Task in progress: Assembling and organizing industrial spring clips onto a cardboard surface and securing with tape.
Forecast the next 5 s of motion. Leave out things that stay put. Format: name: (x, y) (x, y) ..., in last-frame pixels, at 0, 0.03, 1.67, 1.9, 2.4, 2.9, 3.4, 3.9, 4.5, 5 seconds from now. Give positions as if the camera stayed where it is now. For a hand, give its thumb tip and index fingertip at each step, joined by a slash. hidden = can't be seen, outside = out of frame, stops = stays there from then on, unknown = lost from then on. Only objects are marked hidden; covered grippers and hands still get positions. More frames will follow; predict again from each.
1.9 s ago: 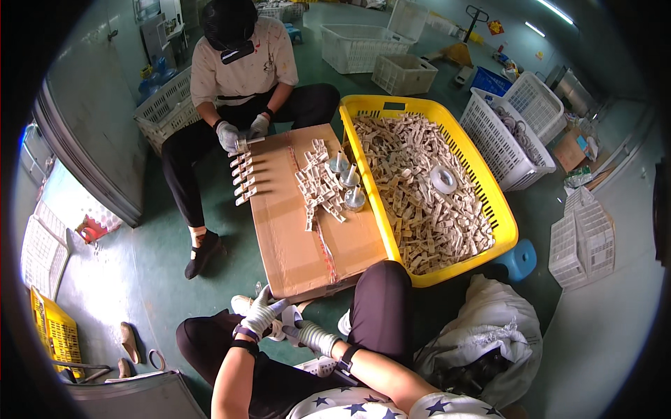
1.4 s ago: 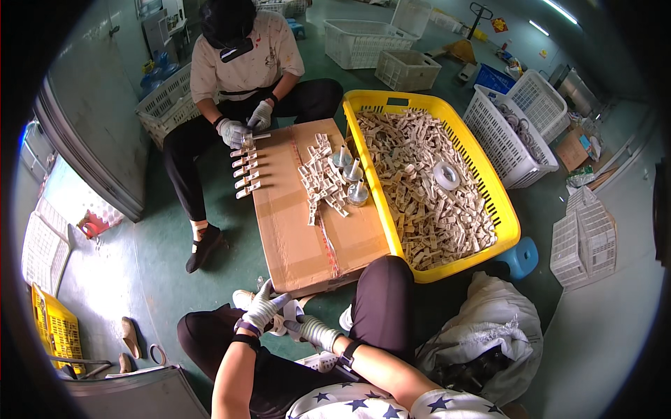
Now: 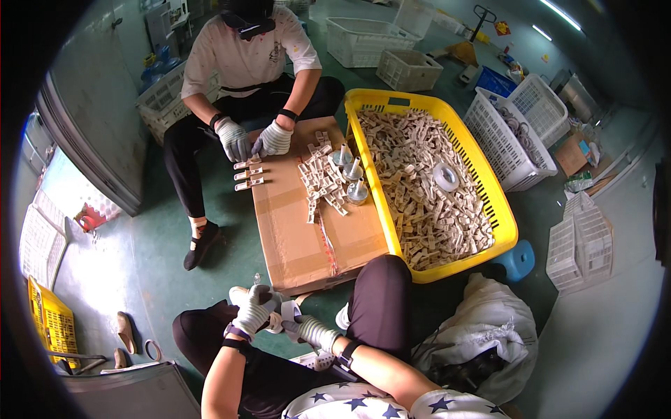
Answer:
white tape roll: (285, 313) (283, 314) (300, 331) (299, 331) (295, 333) (293, 311) (295, 322) (302, 317) stops
small metal cutter blade: (302, 299) (299, 300) (331, 359) (335, 316) (342, 235) (342, 233) (313, 247) (321, 262) (322, 267) (325, 267)
left hand: (275, 303)/(270, 288) (271, 306)/(268, 292) (300, 322)/(301, 308) (298, 320)/(300, 309) (296, 315)/(298, 309) (288, 307)/(285, 290) (293, 313)/(290, 296) (294, 311)/(294, 292) stops
right hand: (281, 323)/(284, 326) (281, 324)/(284, 327) (300, 339)/(293, 337) (316, 314)/(310, 308) (337, 238)/(341, 228) (328, 241)/(330, 242) (312, 253)/(313, 246) (314, 271)/(321, 267) (318, 273)/(323, 271) (326, 272)/(326, 275)

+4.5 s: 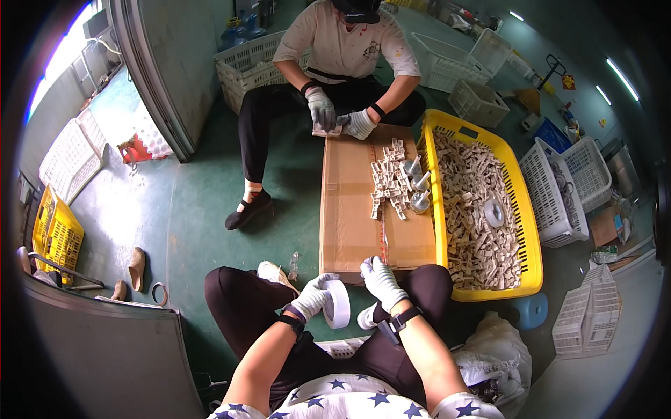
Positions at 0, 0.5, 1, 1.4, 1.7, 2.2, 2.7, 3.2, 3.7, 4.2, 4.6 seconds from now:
white tape roll: (335, 304) (337, 303) (335, 304) (336, 305) (335, 305) (338, 307) (337, 315) (330, 297) (339, 251) (342, 240) (355, 238)
small metal cutter blade: (369, 262) (370, 263) (368, 264) (367, 266) (351, 265) (349, 260) (348, 254) (346, 248) (363, 238) hidden hidden
left hand: (333, 297)/(340, 278) (336, 296)/(341, 277) (333, 298)/(337, 279) (332, 301)/(338, 281) (331, 299)/(338, 281) (333, 300)/(340, 283) (330, 308)/(342, 293) (325, 292)/(333, 269) (333, 246)/(336, 216) (330, 194)/(332, 188) (334, 179)/(317, 161)
right hand: (364, 267)/(368, 266) (370, 269)/(368, 272) (365, 270)/(365, 274) (364, 273)/(367, 269) (354, 270)/(357, 268) (344, 273)/(344, 271) (343, 272)/(343, 271) (347, 256)/(348, 254) (363, 241)/(343, 241) (362, 247)/(340, 247) (351, 264)/(341, 252)

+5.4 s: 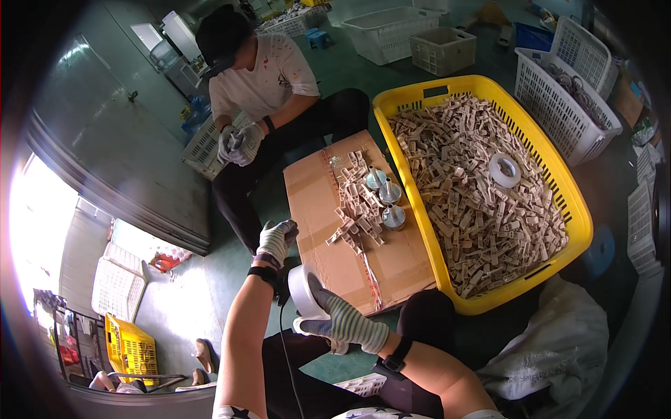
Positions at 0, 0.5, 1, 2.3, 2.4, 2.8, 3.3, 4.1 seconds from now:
white tape roll: (307, 294) (307, 294) (303, 295) (331, 359) (337, 357) (339, 346) (342, 346) (338, 354)
left hand: (288, 222)/(275, 220) (287, 223)/(282, 221) (289, 224)/(275, 225) (308, 324)/(305, 313) (317, 327)/(314, 315) (339, 340)/(338, 321) (348, 343)/(351, 327) (337, 331)/(344, 330)
right hand: (303, 325)/(303, 285) (303, 327)/(300, 284) (303, 327)/(303, 284) (327, 369)/(327, 366) (330, 366)/(330, 362) (332, 357)/(332, 353) (330, 358)/(328, 355) (365, 342)/(375, 341)

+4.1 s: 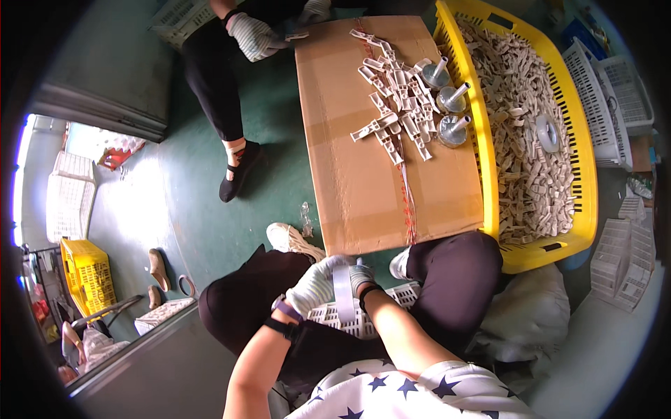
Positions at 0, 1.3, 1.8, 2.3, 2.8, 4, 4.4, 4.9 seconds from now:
white tape roll: (343, 293) (346, 289) (343, 295) (345, 297) (349, 283) (349, 272) stops
small metal cutter blade: hidden hidden hidden hidden hidden (459, 194) (442, 198) (459, 188)
left hand: (343, 262)/(351, 261) (344, 265)/(351, 259) (347, 264)/(355, 265) (344, 268)/(351, 266) (347, 253)/(353, 251) (351, 259)/(357, 248) (345, 258)/(349, 245) (345, 259)/(349, 242)
right hand: (348, 262)/(357, 260) (350, 263)/(352, 257) (348, 259)/(351, 251) (329, 272)/(330, 266) (354, 239)/(356, 237) (463, 197)/(464, 190) (453, 192)/(448, 182) (455, 189)/(454, 179)

